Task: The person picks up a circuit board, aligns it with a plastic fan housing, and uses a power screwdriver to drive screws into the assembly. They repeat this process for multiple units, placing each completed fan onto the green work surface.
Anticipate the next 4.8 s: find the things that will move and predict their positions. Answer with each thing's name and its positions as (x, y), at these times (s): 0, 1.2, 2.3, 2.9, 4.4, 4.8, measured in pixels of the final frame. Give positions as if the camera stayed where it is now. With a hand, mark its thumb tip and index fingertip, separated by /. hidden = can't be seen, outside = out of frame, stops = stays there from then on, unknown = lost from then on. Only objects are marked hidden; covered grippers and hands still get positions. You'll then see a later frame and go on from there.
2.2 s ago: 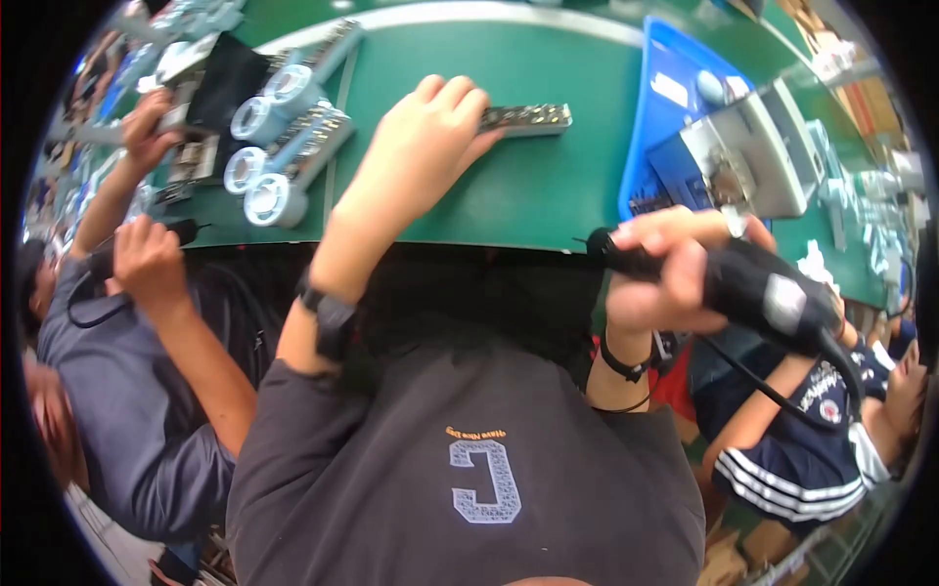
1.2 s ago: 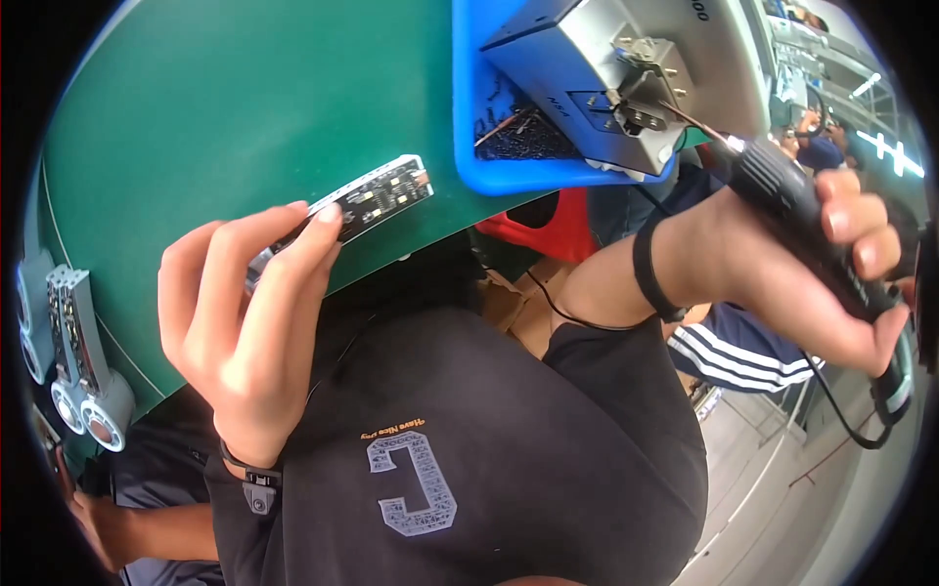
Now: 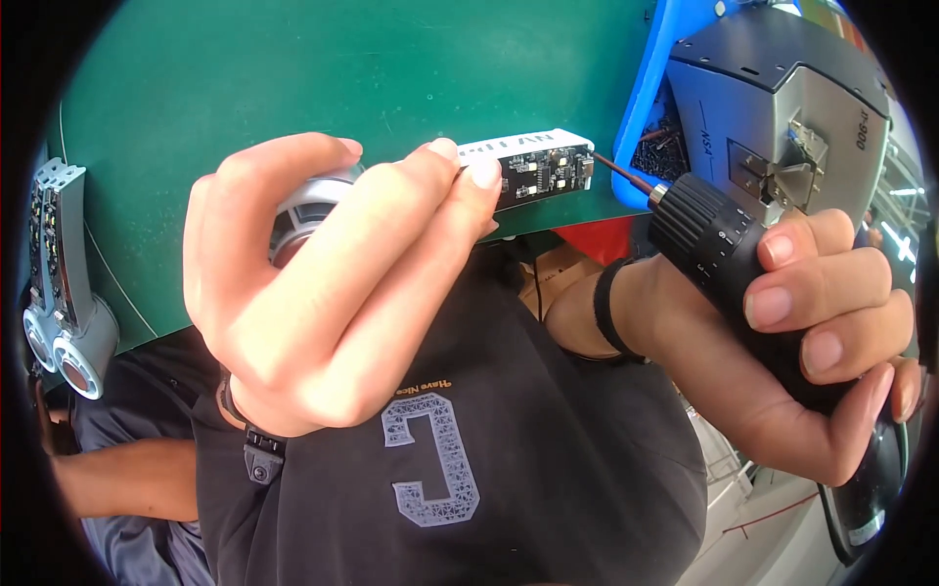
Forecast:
black electric screwdriver: (785, 322) (879, 286) (762, 371) (751, 428) (784, 340) (781, 339)
left hand: (422, 201)/(459, 168) (425, 214)/(476, 183) (422, 220)/(467, 184) (511, 311)/(507, 275) (450, 173)/(473, 133) (441, 179)/(465, 142)
right hand: (863, 442)/(881, 376) (917, 308)/(896, 285) (835, 439)/(868, 399) (815, 510)/(829, 483) (847, 444)/(875, 405) (846, 425)/(883, 398)

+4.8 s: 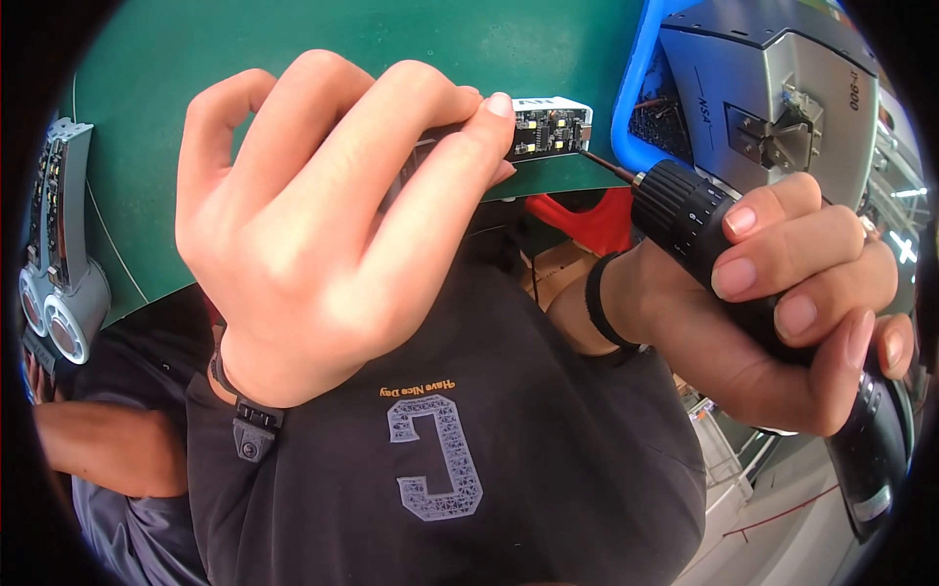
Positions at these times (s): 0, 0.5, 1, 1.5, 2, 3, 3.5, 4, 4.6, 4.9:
black electric screwdriver: (785, 300) (803, 381) (888, 244) (803, 366) (789, 310) (901, 340) (912, 262) (819, 370) (824, 383) (873, 400)
light blue handheld fan with circuit board: (448, 138) (437, 133) (443, 119) (462, 140) (470, 141) (448, 106) (458, 106) (505, 107) stops
left hand: (445, 146)/(469, 106) (438, 156)/(460, 109) (426, 143)/(453, 96) (449, 149)/(410, 35) (454, 161)/(437, 54) (446, 121)/(431, 34) (456, 123)/(438, 24) (495, 132)/(514, 24) (463, 131)/(516, 34) (485, 129)/(525, 40)
right hand: (857, 386)/(892, 355) (845, 458)/(863, 431) unknown

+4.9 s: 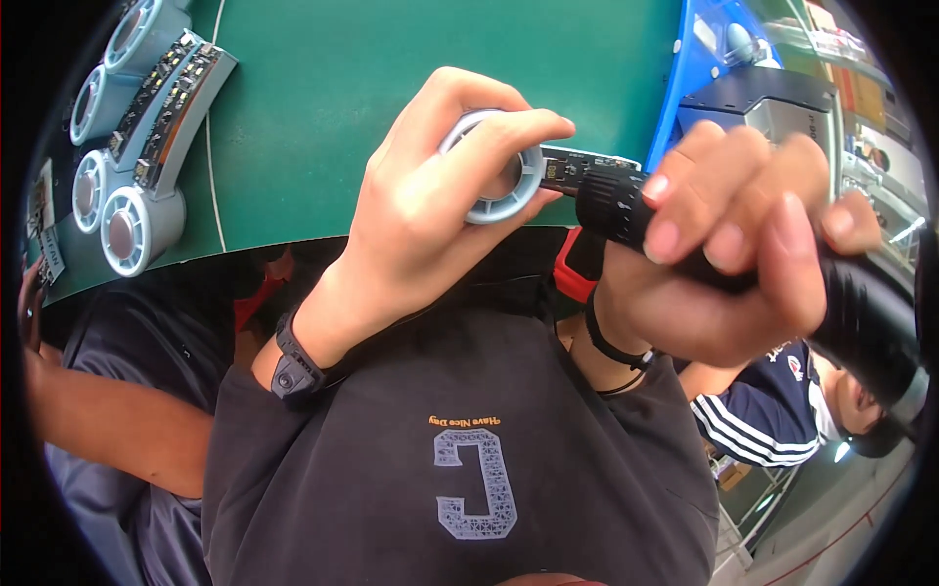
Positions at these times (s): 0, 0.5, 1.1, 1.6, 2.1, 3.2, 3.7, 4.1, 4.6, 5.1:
black electric screwdriver: (770, 271) (749, 289) (754, 296) (728, 189) (753, 219) (760, 276) (754, 251) (735, 313) (778, 289) (799, 307)
light blue handheld fan with circuit board: (546, 168) (557, 64) (556, 136) (548, 159) (548, 152) (534, 146) (533, 12) stops
light blue handheld fan with circuit board: (161, 168) (161, 168) (161, 168) (161, 168) (161, 168) (161, 168) (161, 168) (194, 111) (388, 174) (523, 154)
left hand: (528, 186)/(564, 129) (531, 84)/(548, 38) (530, 156)/(554, 96) (560, 165)/(551, 141) (553, 151)/(560, 134) (520, 164)/(532, 116) (521, 28)/outside (219, 141)/(177, 109) (385, 196)/(402, 169) (522, 179)/(545, 156)
right hand: (798, 238)/(834, 194) (792, 277)/(798, 234) (812, 383)/(855, 283) (832, 348)/(864, 198) (809, 372)/(860, 213) (777, 342)/(760, 115) (792, 263)/(795, 201) (753, 334)/(773, 244) (787, 327)/(804, 220) (850, 392)/(854, 305)

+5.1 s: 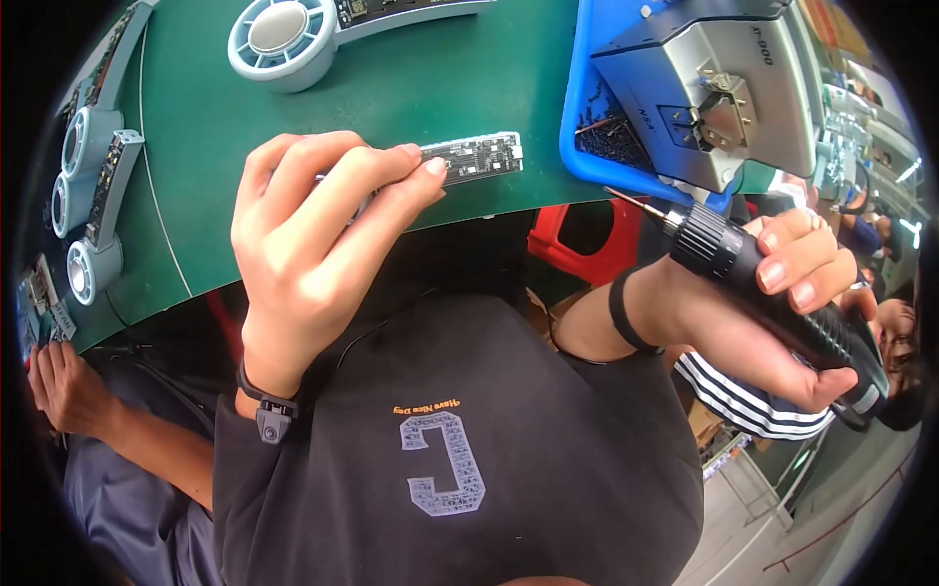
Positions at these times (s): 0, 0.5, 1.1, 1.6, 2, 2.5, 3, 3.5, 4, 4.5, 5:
black electric screwdriver: (778, 300) (781, 256) (845, 198) (757, 293) (729, 218) (709, 207) (659, 159) (844, 261) (847, 218) (822, 241) (743, 239)
light blue handheld fan with circuit board: (403, 170) (413, 164) (414, 165) (410, 173) (413, 173) (415, 178) (408, 172) (418, 161) (456, 144) (525, 122) (446, 153)
left hand: (410, 195)/(421, 169) (410, 190)/(429, 155) (413, 188)/(427, 153) (407, 185)/(423, 153) (411, 185)/(430, 149) (412, 190)/(427, 156) (407, 185)/(421, 151) (420, 179)/(435, 148) (460, 168)/(487, 123) (508, 140)/(549, 94) (437, 167)/(462, 126)
right hand: (845, 408)/(852, 302) (859, 359)/(848, 262) (915, 247)/(869, 164) (831, 468)/(872, 303) (839, 411)/(754, 230) (823, 384)/(740, 191) (768, 355)/(673, 99) (900, 344)/(895, 246) unknown

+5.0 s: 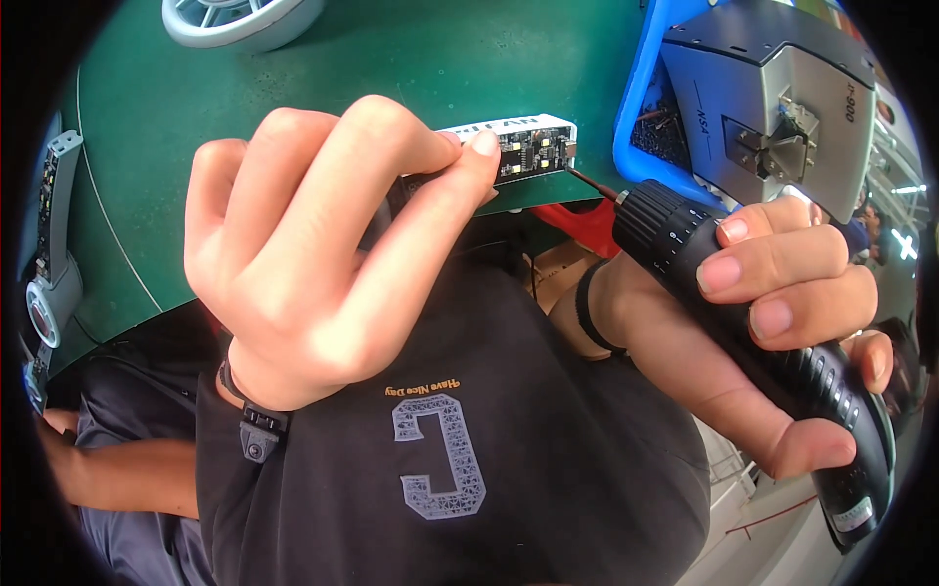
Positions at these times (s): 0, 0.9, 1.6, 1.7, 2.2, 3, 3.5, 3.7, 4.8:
black electric screwdriver: (763, 330) (881, 270) (758, 370) (750, 363) (785, 415) (886, 301) (812, 411) (767, 428) (764, 436)
light blue handheld fan with circuit board: (448, 161) (484, 142) (419, 169) (417, 176) (422, 172) (497, 148) (542, 170) (550, 171) (530, 183)
left hand: (435, 175)/(473, 138) (461, 165)/(506, 129) (436, 171)/(394, 70) (439, 173)/(405, 75) (449, 171)/(435, 88) (485, 158)/(483, 68) (512, 181)/(541, 86) (524, 182)/(548, 81) (504, 174)/(544, 101)

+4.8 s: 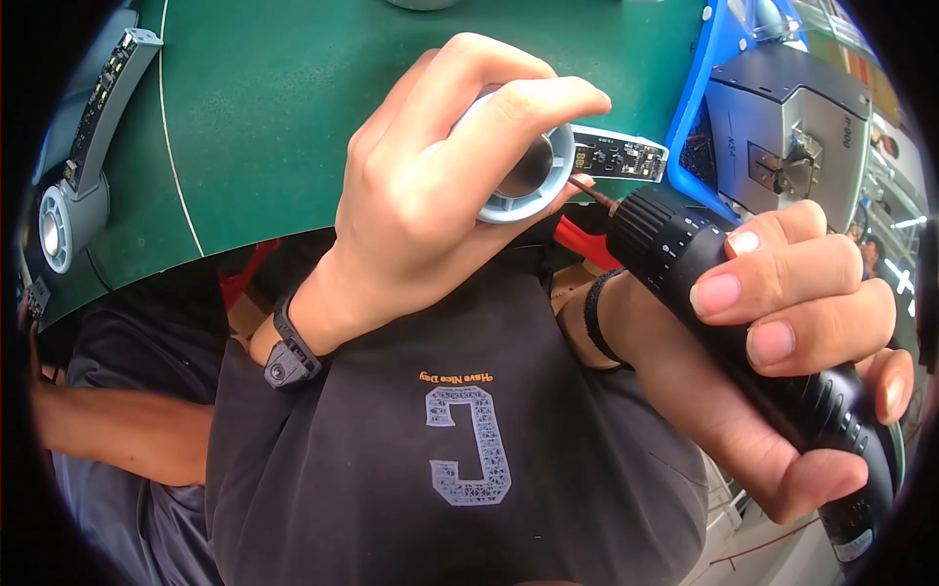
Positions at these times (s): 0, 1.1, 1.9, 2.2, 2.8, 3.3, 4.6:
black electric screwdriver: (778, 359) (777, 340) (864, 365) (871, 355) (794, 356) (843, 312) (730, 333)
light blue handheld fan with circuit board: (578, 154) (520, 16) hidden hidden hidden hidden hidden
light blue handheld fan with circuit board: (82, 173) (82, 173) (82, 173) (82, 173) (98, 123) (169, 144) (461, 131)
left hand: (542, 161)/(587, 97) (535, 41)/outside unknown
right hand: (807, 539)/(900, 385) (793, 323)/(817, 260) (874, 383)/(902, 335) (893, 323)/(909, 306) (854, 380)/(857, 393) unknown

